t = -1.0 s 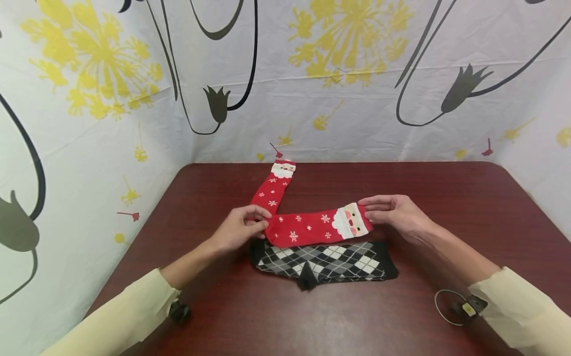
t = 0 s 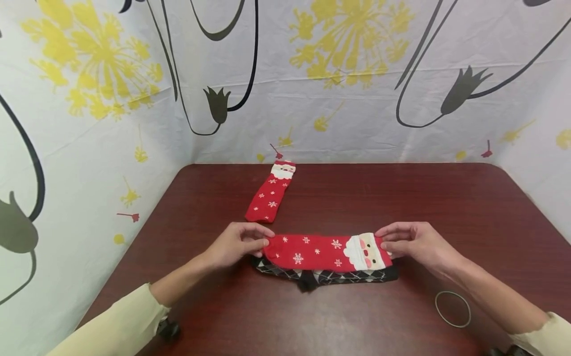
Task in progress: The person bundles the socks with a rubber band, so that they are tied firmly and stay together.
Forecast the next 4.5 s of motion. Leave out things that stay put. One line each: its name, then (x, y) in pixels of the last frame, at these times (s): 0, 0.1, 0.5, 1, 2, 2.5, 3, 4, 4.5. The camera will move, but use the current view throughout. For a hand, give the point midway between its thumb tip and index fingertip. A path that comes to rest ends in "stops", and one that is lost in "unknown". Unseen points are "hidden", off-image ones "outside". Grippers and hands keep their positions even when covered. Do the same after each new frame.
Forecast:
red Santa sock: (326, 252) (328, 254) (329, 258) stops
left hand: (279, 239) (281, 242) (283, 246) (285, 250) (286, 255) (284, 255) (282, 250) (258, 219) (250, 213)
right hand: (386, 241) (387, 243) (389, 249) (391, 251) (391, 254) (393, 251) (395, 245) (384, 212) (375, 196)

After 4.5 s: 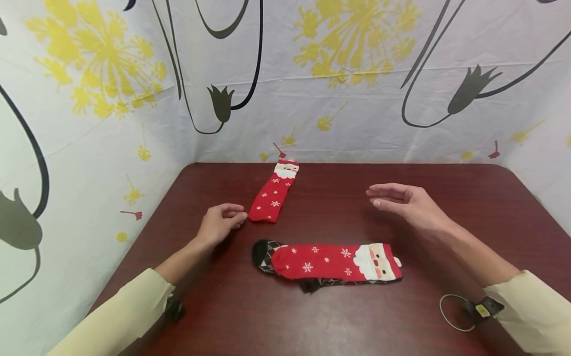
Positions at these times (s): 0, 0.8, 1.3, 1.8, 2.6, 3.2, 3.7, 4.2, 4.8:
left hand: (253, 213) (261, 213) (262, 216) (262, 218) (262, 226) stops
right hand: (379, 197) (357, 187) (344, 190) (331, 193) (320, 186) (310, 181) (307, 176) (304, 173) (302, 175)

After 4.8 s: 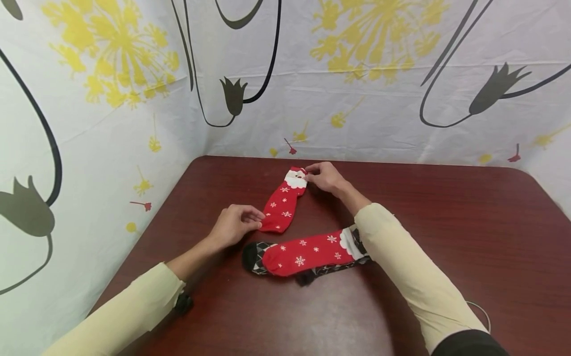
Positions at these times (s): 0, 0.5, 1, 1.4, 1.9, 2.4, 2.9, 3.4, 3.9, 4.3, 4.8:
red Santa sock: (285, 200) (282, 201) (281, 201) (281, 202) (281, 203) (287, 203) (295, 204) (305, 206) (320, 229) (323, 244) (322, 247)
left hand: (271, 222) (271, 222) (271, 222) (271, 222) (267, 220) (263, 214) (263, 217) (265, 207) (277, 226) (280, 241) (279, 247)
right hand: (313, 173) (311, 176) (310, 179) (311, 177) (310, 175) (326, 176) (344, 179) (363, 192) (384, 218) (389, 233) (388, 239)

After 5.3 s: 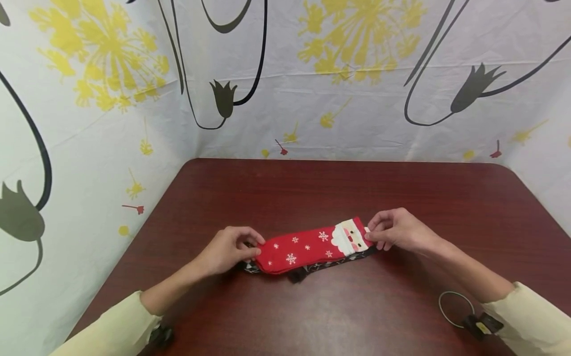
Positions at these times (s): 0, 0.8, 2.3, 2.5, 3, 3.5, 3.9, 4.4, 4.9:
red Santa sock: (311, 246) (312, 246) (323, 248) (327, 250) stops
black argyle sock: (310, 268) (310, 268) (316, 269) (316, 269) (316, 269) (316, 269) (316, 269) (318, 270) (260, 240)
rubber band: (456, 310) (456, 310) (456, 310) (456, 310) (456, 310) (456, 310) (456, 310) (458, 310) (447, 300)
left hand: (270, 249) (271, 252) (281, 238) (280, 233) (299, 214) (342, 236) (355, 251) (356, 258) (357, 263)
right hand: (374, 236) (367, 233) (388, 253) (394, 245) (423, 233) (444, 266) (453, 288) (453, 293) (445, 282)

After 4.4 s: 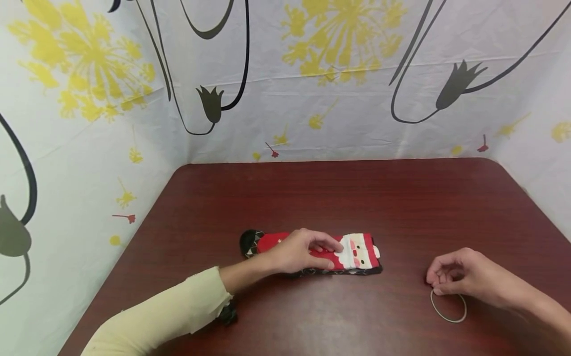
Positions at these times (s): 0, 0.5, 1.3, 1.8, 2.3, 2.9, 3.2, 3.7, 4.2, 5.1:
red Santa sock: (321, 253) (321, 253) (322, 254) (318, 252) (318, 252) (318, 249) (317, 248) (321, 247) (318, 245) (317, 238)
black argyle sock: (310, 271) (252, 243) stops
rubber band: (448, 305) (437, 296) (431, 291) (416, 267) (406, 260) (384, 245) (371, 254) (360, 255) (361, 248) (345, 237)
left hand: (347, 258) (348, 262) (350, 265) (348, 268) (350, 268) (350, 259) (347, 255) (347, 250) (350, 249) (343, 231)
right hand: (442, 288) (435, 278) (432, 282) (423, 258) (411, 257) (380, 243) (370, 255) (364, 257) (365, 249) (351, 223)

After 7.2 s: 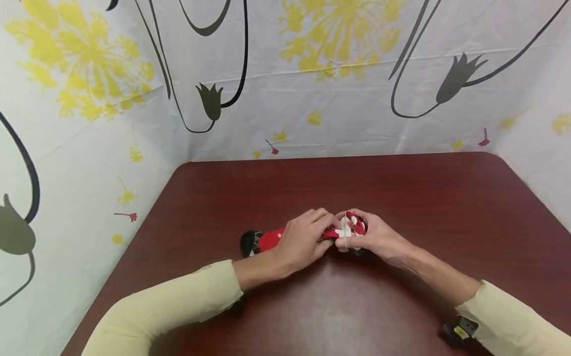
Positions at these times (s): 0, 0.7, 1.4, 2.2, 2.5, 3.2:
red Santa sock: (318, 234) (317, 231) (317, 230) (309, 220) stops
black argyle sock: (251, 243) (251, 241) (253, 241) (297, 259) stops
rubber band: (345, 231) (342, 240) (344, 244) (339, 241) (339, 240) (332, 235)
left hand: (346, 235) (345, 230) (344, 227) (331, 214) (329, 213) (334, 216)
right hand: (343, 231) (343, 239) (345, 240) (347, 247) (348, 256) (340, 253)

